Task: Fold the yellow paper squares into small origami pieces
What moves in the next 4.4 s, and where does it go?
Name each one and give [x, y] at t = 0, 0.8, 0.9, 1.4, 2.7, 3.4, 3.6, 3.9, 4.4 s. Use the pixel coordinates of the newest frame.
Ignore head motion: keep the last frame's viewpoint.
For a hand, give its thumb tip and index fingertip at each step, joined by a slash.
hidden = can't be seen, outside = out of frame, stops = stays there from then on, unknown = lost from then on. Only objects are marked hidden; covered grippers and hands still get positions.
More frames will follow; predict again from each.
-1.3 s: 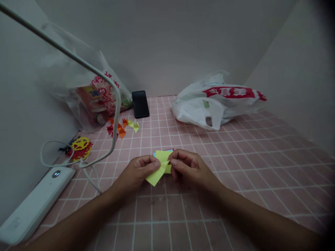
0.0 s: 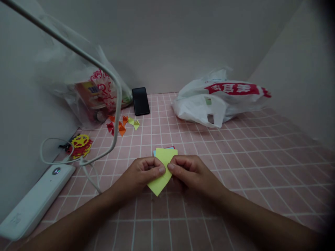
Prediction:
right hand: [167, 164]/[177, 179] [171, 154]/[176, 172] [171, 153]/[175, 170] [167, 161]/[174, 175] [168, 160]/[173, 172] [166, 167]/[170, 168] [165, 166]/[172, 168] [164, 168]/[171, 172] [162, 170]/[169, 175]

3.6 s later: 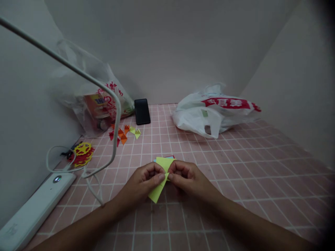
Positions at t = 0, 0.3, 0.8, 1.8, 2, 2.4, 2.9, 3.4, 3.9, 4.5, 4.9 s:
partly folded yellow origami paper: [158, 188] [159, 190] [156, 196] [159, 187] [160, 184] [162, 182] [166, 180] [164, 183] [165, 185] [164, 180] [164, 181]
left hand: [167, 174]/[164, 178] [167, 177]/[164, 180] [167, 177]/[161, 182] [166, 175]/[159, 183] [163, 171]/[156, 179] [161, 173]/[162, 169] [164, 177]/[160, 179] stops
right hand: [165, 175]/[172, 178] [164, 177]/[171, 181] [163, 179]/[169, 184] [165, 174]/[174, 184] [168, 171]/[176, 181] [169, 167]/[174, 178] [165, 172]/[170, 176] [169, 177]/[167, 177] [171, 178]/[165, 179] [167, 172]/[171, 174] [168, 171]/[169, 175]

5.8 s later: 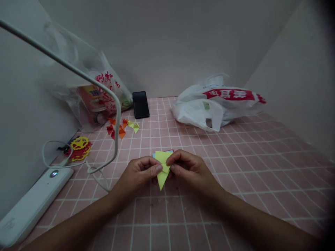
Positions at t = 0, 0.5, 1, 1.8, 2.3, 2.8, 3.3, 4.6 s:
partly folded yellow origami paper: [163, 175] [164, 171] [161, 170] [162, 169] [162, 170] [161, 168] [163, 175] [162, 172]
left hand: [164, 167]/[163, 172] [163, 166]/[163, 167] [160, 165]/[160, 163] [160, 160]/[164, 165] [160, 162]/[161, 168] [159, 163]/[158, 169] [162, 167]/[162, 173] [159, 162]/[160, 170]
right hand: [170, 166]/[170, 166] [171, 165]/[172, 165] [171, 167]/[169, 168] [170, 166]/[171, 166] [170, 166]/[169, 166] [168, 161]/[166, 161] [165, 165]/[168, 170] [164, 171]/[169, 173]

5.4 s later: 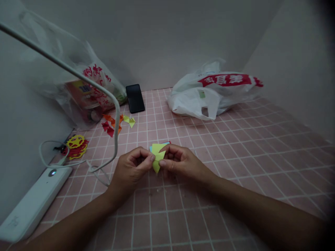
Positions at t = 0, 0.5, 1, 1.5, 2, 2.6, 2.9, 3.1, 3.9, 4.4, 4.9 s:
right hand: [157, 161]/[161, 161] [159, 159]/[165, 165] [165, 148]/[172, 155] [164, 151]/[170, 158] [160, 155]/[165, 162] [160, 156]/[164, 162] [160, 158]/[163, 163] [160, 158]/[161, 163] [162, 156]/[164, 168] [164, 150]/[166, 167] [163, 150]/[164, 162]

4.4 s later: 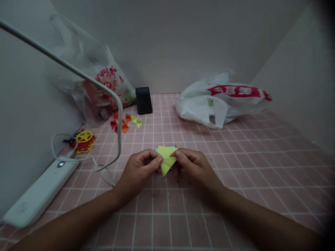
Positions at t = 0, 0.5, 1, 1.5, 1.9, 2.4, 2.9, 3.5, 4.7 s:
partly folded yellow origami paper: [167, 165] [167, 164] [166, 163] [166, 158] [166, 158] [166, 160] [169, 160] [170, 160] [172, 167]
left hand: [164, 158]/[163, 165] [164, 158]/[163, 165] [164, 157]/[163, 164] [163, 154]/[161, 162] [165, 155]/[161, 164] [166, 155]/[162, 166] [166, 160]/[165, 162] [168, 168]/[172, 155] [166, 174]/[167, 184]
right hand: [173, 153]/[173, 169] [172, 153]/[171, 164] [167, 158]/[170, 169] [169, 156]/[172, 169] [168, 161]/[170, 166] [168, 164]/[170, 166] [170, 163]/[172, 168] [174, 166]/[173, 169] [179, 169]/[176, 164]

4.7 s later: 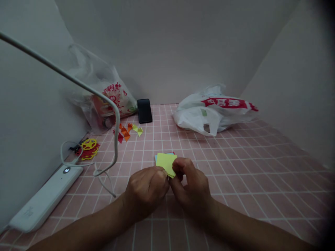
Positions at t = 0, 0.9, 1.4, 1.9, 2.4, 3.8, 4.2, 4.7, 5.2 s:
partly folded yellow origami paper: [170, 172] [172, 171] [169, 176] [170, 172] [168, 174] [163, 162] [165, 163] [166, 165] [164, 172]
left hand: [164, 178]/[166, 188] [163, 166]/[166, 165] [167, 167]/[164, 174] [165, 163]/[163, 171] [166, 165]/[162, 173] [163, 165]/[161, 160] [162, 167]/[162, 168] [162, 167]/[165, 170] [163, 167]/[162, 163]
right hand: [176, 173]/[173, 168] [174, 172]/[167, 164] unknown

